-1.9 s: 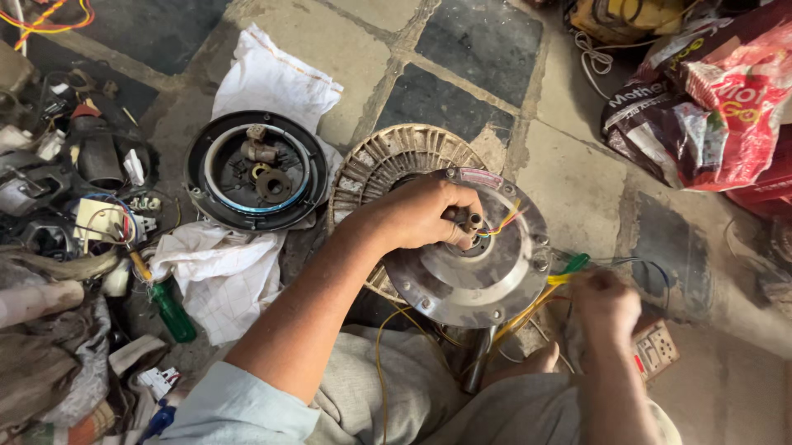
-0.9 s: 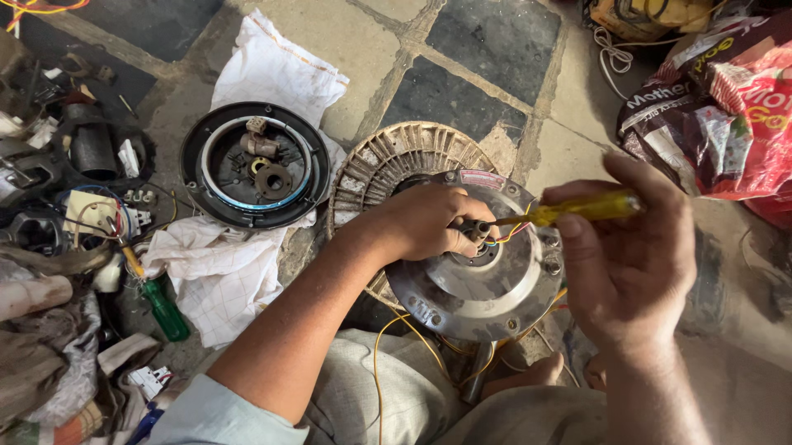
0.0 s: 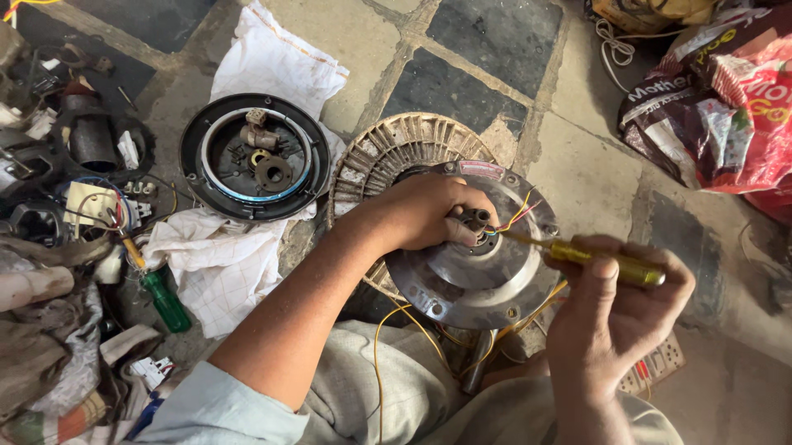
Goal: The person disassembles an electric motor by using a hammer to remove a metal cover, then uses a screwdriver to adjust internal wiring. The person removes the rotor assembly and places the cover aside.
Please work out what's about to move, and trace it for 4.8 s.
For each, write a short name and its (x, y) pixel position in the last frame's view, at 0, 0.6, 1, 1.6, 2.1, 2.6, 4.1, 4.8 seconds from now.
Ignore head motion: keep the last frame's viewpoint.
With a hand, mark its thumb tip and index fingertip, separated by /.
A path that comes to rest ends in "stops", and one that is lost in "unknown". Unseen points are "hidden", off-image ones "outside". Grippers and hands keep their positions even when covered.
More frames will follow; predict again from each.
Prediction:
yellow-handled screwdriver: (584, 257) (553, 265) (493, 280) (636, 276) (573, 154) (510, 144) (507, 219) (503, 217)
left hand: (472, 248)/(490, 222) (471, 246)/(488, 219) (471, 236)/(489, 212) (487, 240)/(483, 220) (504, 231)/(488, 211) (501, 234)/(483, 209) (470, 236)/(467, 208) (467, 233)/(466, 211)
right hand: (600, 262)/(627, 260) (557, 275)/(596, 275) (484, 293)/(503, 298) (623, 277)/(668, 264) (564, 152)/(605, 89) (491, 146)/(502, 81) (490, 236)/(499, 219) (489, 233)/(502, 216)

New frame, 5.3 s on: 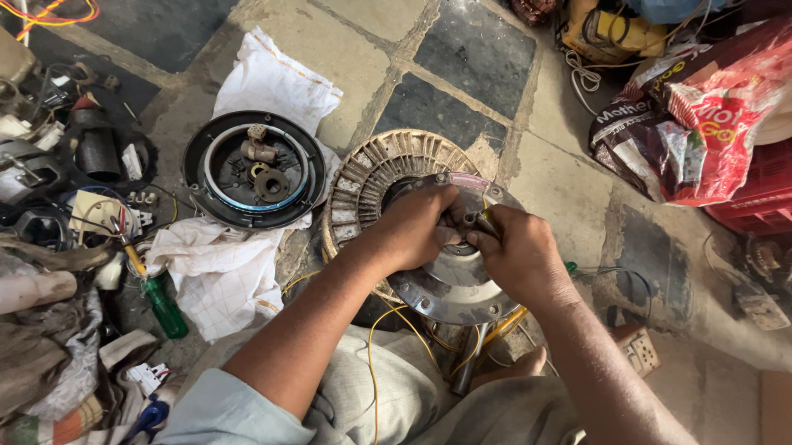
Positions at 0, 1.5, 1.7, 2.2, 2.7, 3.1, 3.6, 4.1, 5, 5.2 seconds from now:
yellow-handled screwdriver: (485, 221) (492, 226) (493, 222) (485, 227) (479, 225) (471, 224) (616, 255) (510, 242) (508, 256) hidden
left hand: (456, 239)/(452, 220) (481, 214)/(471, 206) (482, 212)/(470, 209) (473, 204)/(463, 203) (479, 201)/(469, 197) (480, 184)/(469, 181) (477, 201)/(458, 195) (472, 201)/(453, 199) (468, 198)/(453, 197) (466, 189)/(449, 190)
right hand: (472, 237)/(482, 222) (476, 238)/(485, 217) (478, 240)/(482, 227) (474, 237)/(482, 220) (463, 235)/(477, 215) (459, 241)/(475, 216) (651, 257)/(633, 250) (489, 242)/(473, 222) (480, 232)/(465, 227) (475, 228)/(464, 224)

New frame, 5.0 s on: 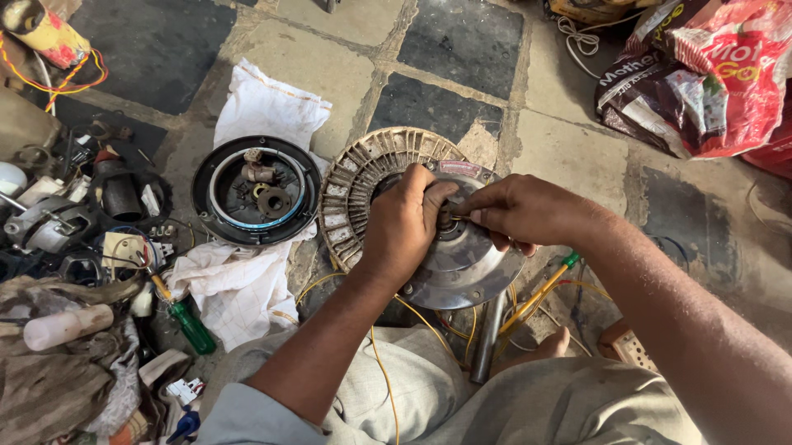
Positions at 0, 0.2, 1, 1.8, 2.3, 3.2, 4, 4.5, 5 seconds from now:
yellow-handled screwdriver: (505, 237) hidden hidden (505, 189) (497, 218) (503, 202) (492, 211) (485, 210) (477, 204)
left hand: (450, 185)/(435, 187) (447, 177)/(430, 181) (467, 178)/(445, 177) (474, 172)/(461, 150) (468, 171)/(461, 173) (457, 177)/(439, 163) (454, 201)/(448, 193) (446, 203)/(444, 194) (435, 214)/(448, 194)
right hand: (472, 218)/(459, 215) (467, 214)/(458, 212) (468, 218)/(463, 212) (477, 195)/(484, 190) (472, 197)/(472, 188) (484, 211)/(482, 203) (476, 221)/(482, 209) (467, 225)/(477, 212) (462, 220)/(467, 212)

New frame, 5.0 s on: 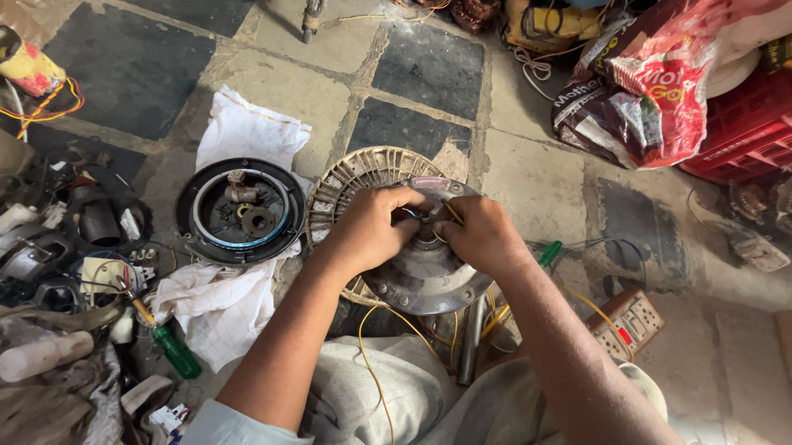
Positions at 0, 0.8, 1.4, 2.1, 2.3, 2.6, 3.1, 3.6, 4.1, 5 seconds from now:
left hand: (417, 224)/(427, 205) (429, 231)/(432, 203) (427, 231)/(433, 208) (425, 228)/(433, 203) (425, 229)/(430, 204) (424, 226)/(426, 199) (427, 226)/(431, 213) (426, 224)/(428, 200) (412, 217)/(431, 211) (427, 211)/(419, 206)
right hand: (441, 229)/(445, 222) (448, 224)/(458, 208) (443, 233)/(452, 222) (447, 237)/(450, 224) (444, 233)/(447, 216) (441, 233)/(446, 212) (443, 232)/(454, 218) (442, 235)/(445, 224) stops

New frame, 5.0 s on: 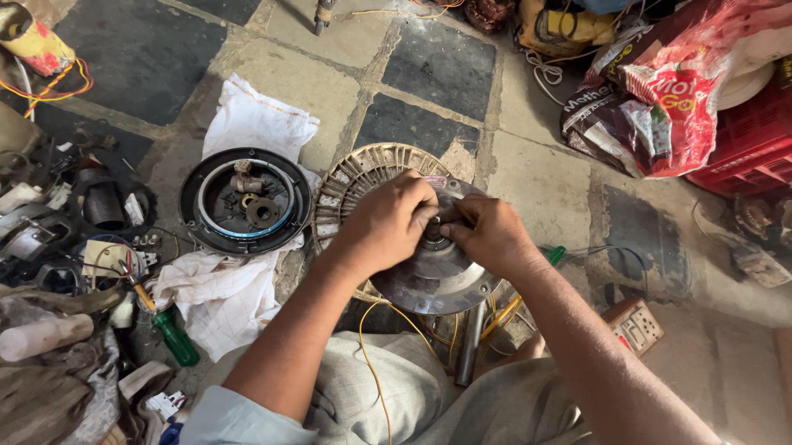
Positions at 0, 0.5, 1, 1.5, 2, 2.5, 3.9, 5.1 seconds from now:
yellow-handled screwdriver: hidden (466, 208) (464, 207) (463, 206) hidden hidden hidden (485, 175)
round metal motor housing with shaft and wires: (436, 247) (435, 243) (436, 245) (433, 243) (433, 243) (432, 245) (438, 240) (419, 230)
left hand: (434, 210)/(426, 205) (438, 205)/(434, 200) (443, 219)/(436, 215) (436, 199)/(433, 202) (420, 189)/(412, 167) (433, 212)/(432, 212) (430, 189)/(419, 192) (412, 165)/(402, 170)
right hand: (444, 233)/(450, 218) (445, 229)/(458, 210) (446, 232)/(456, 218) (443, 227)/(461, 214) (444, 231)/(461, 217) (444, 242)/(455, 223) (460, 228)/(443, 216) (446, 186)/(451, 167)

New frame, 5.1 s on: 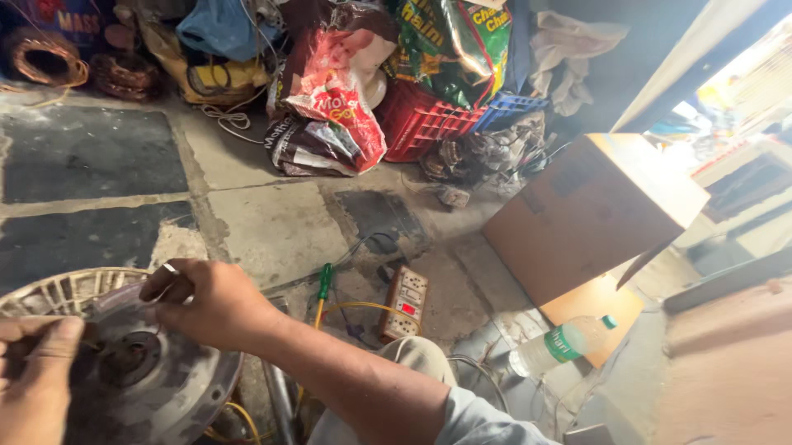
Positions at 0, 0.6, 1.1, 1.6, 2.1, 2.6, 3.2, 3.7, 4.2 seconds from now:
yellow-handled screwdriver: (170, 271) (241, 312) (231, 314) (209, 292) (220, 291) (232, 312) (219, 306) (201, 313) (238, 322)
round metal motor housing with shaft and wires: (134, 368) (169, 365) (174, 369) (181, 366) (178, 371) (170, 369) stops
left hand: (82, 299)/(70, 311) (109, 300)/(87, 288) (148, 317)/(149, 311) (144, 308)/(124, 312) (168, 320)/(135, 290) (156, 337)/(149, 316) (151, 320)/(126, 311) (125, 331)/(98, 338) (174, 327)/(103, 291)
right hand: (119, 312)/(123, 282) (190, 311)/(191, 302) (183, 318)/(180, 313) (182, 320)/(182, 312) (193, 314)/(183, 297) (193, 320)/(185, 312) (195, 328)/(193, 315) (187, 337)/(193, 323) (203, 325)/(189, 316)

